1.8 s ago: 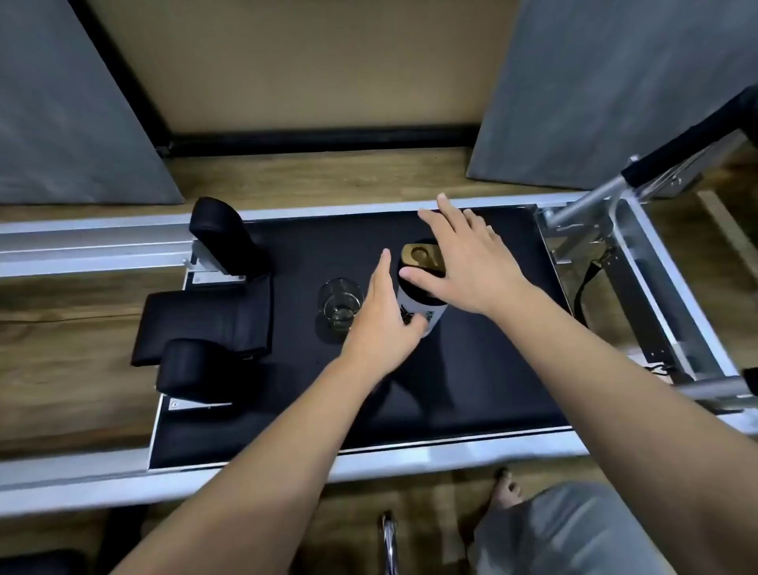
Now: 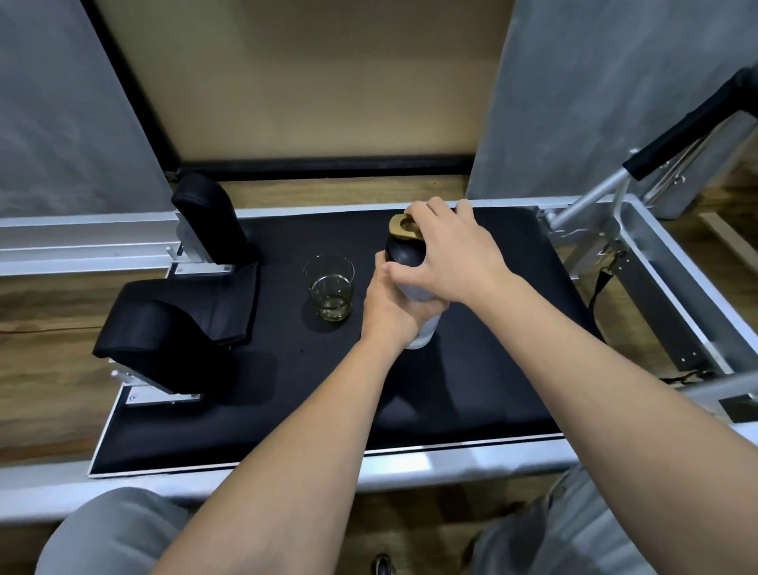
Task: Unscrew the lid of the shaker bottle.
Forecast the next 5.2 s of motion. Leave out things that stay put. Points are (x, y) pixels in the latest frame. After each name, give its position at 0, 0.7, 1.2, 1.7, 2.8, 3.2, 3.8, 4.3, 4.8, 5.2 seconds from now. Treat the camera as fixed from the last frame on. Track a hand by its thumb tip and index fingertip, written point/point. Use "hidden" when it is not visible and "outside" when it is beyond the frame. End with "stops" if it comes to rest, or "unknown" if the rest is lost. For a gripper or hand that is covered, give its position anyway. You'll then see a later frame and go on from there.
translucent shaker bottle: (419, 311) (417, 316) (420, 310) (425, 321) (417, 326) stops
black shaker lid with gold cap: (418, 242) (417, 246) (426, 258) (434, 258) (425, 266) stops
left hand: (446, 307)/(414, 252) (449, 303)/(412, 252) (442, 300)/(412, 267) (450, 307)/(412, 256) (439, 319)/(405, 265) (440, 317)/(408, 259) (442, 318)/(405, 270) (440, 321)/(399, 275) (439, 319)/(401, 268) (429, 320)/(411, 277)
right hand: (385, 262)/(413, 223) (387, 270)/(407, 225) (374, 212)/(418, 207) (376, 242)/(404, 219) (367, 255)/(420, 221) (357, 268)/(383, 244) (380, 250)/(417, 225) (378, 256)/(407, 236) (382, 274)/(391, 255) (383, 286)/(406, 233)

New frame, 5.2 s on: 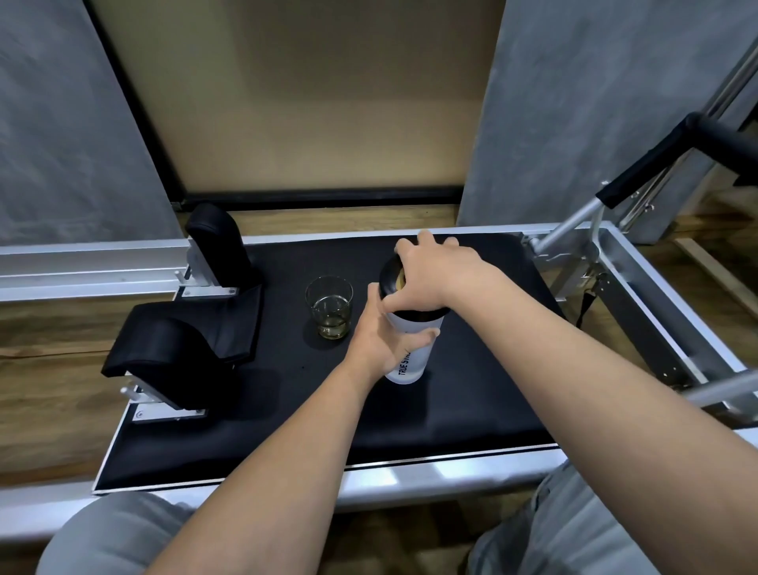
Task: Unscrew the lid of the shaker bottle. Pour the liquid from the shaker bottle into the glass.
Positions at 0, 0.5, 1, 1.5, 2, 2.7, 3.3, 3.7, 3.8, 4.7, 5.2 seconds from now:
translucent shaker bottle: (410, 341) (412, 325) (412, 324) (410, 324) (410, 325) (410, 326) (397, 299) (396, 309) (393, 308) (393, 304) (392, 302)
black shaker lid with gold cap: (415, 285) (470, 256) (467, 309) (461, 338) (460, 353) stops
left hand: (422, 334)/(405, 295) (435, 333)/(397, 297) (432, 334)/(397, 297) (430, 334)/(394, 295) (429, 334)/(392, 294) (426, 316)/(411, 285) (401, 277)/(380, 286) (388, 287)/(387, 302) (384, 286)/(385, 304) (371, 276)/(381, 302) (366, 273)/(377, 298)
right hand: (380, 302)/(400, 255) (449, 252)/(454, 238) (487, 312)/(485, 312) (487, 335)/(481, 329) (476, 313)/(481, 303) (396, 347)/(401, 297) (376, 321)/(403, 266) (374, 331)/(399, 281) (373, 332)/(396, 282) (372, 326)/(393, 276) (371, 323)/(392, 275)

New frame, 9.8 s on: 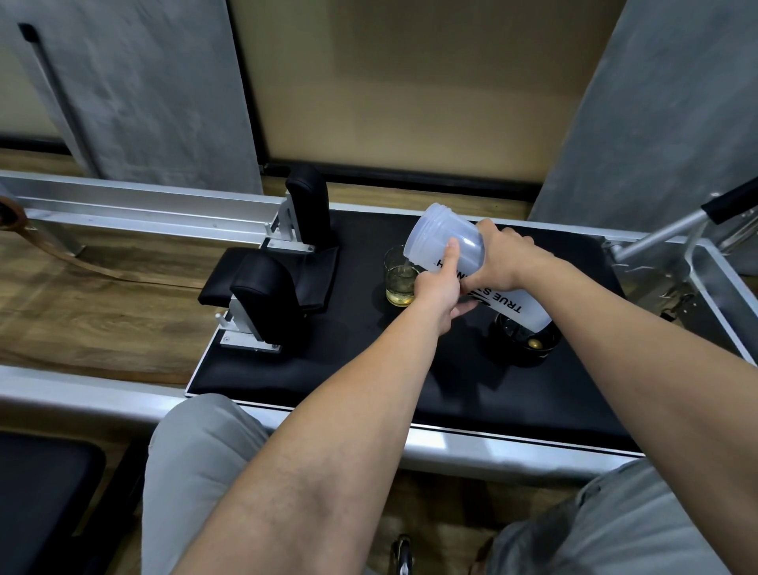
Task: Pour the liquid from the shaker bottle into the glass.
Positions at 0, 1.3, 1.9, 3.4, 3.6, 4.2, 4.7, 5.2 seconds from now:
translucent shaker bottle: (477, 269) (480, 264) (481, 261) (482, 259) stops
right hand: (458, 293)/(480, 245) (460, 290)/(483, 239) (461, 288)/(485, 240) (462, 284)/(487, 237) stops

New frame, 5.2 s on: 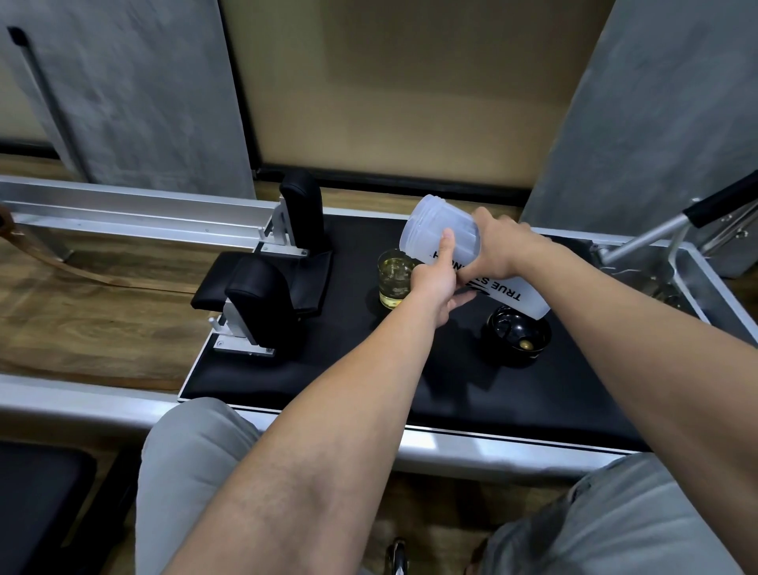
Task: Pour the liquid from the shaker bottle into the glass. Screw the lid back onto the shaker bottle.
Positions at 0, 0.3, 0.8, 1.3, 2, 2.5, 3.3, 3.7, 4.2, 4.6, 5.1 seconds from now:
translucent shaker bottle: (474, 257) (474, 256) (474, 256) (465, 274) (471, 220) (479, 253) (471, 284) (471, 284) (475, 284) (472, 297) (472, 298)
black shaker lid with gold cap: (516, 334) (516, 334) (516, 334) (516, 334) (516, 334) (516, 334) (514, 328) (564, 261) (534, 201) (496, 239) (492, 243)
left hand: (452, 229)/(463, 262) (451, 227)/(461, 260) (450, 227)/(461, 259) (449, 244)/(449, 270) (488, 185)/(447, 191) (499, 257)/(457, 229) (482, 297)/(450, 262) (481, 298)/(450, 263) (503, 289)/(466, 245) (497, 285)/(466, 255) (498, 294)/(474, 261)
right hand: (456, 283)/(479, 235) (456, 281)/(479, 233) (457, 280)/(479, 235) (445, 295)/(471, 250) (445, 228)/(487, 197) (471, 271)/(486, 222) (495, 352)/(510, 295) (526, 263)/(569, 238) (512, 200)/(548, 181) (472, 258)/(518, 231) (489, 229)/(538, 187)

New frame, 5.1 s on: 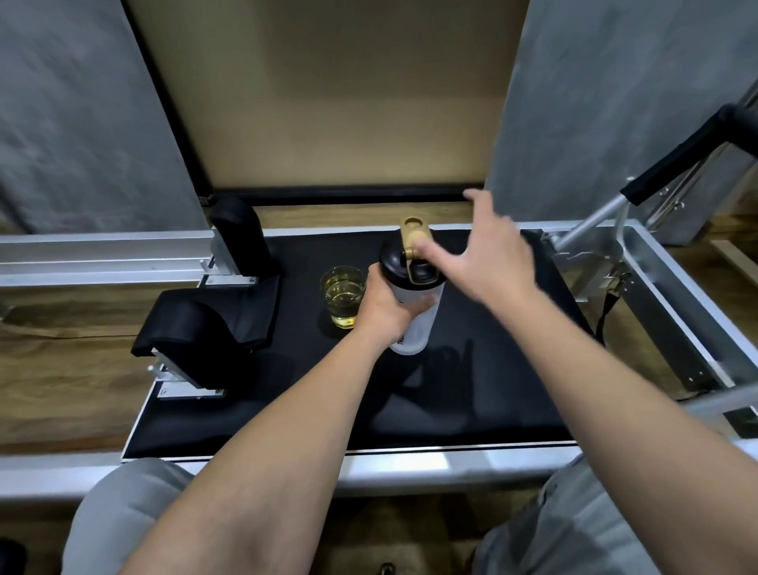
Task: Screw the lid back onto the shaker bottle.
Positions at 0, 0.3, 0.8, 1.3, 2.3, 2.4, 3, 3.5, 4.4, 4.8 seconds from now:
translucent shaker bottle: (413, 311) (423, 322) stops
black shaker lid with gold cap: (413, 256) (424, 264) (423, 267) stops
left hand: (437, 304)/(411, 272) (440, 313)/(405, 271) (447, 313)/(412, 277) (443, 320)/(416, 283) stops
right hand: (408, 242)/(458, 191) (396, 288)/(396, 244) (403, 309)/(406, 238) (408, 309)/(402, 251) (393, 292)/(430, 251) (412, 303)/(413, 254) (410, 295)/(421, 257) (424, 308)/(401, 257) (398, 293)/(422, 247) (404, 302)/(398, 237)

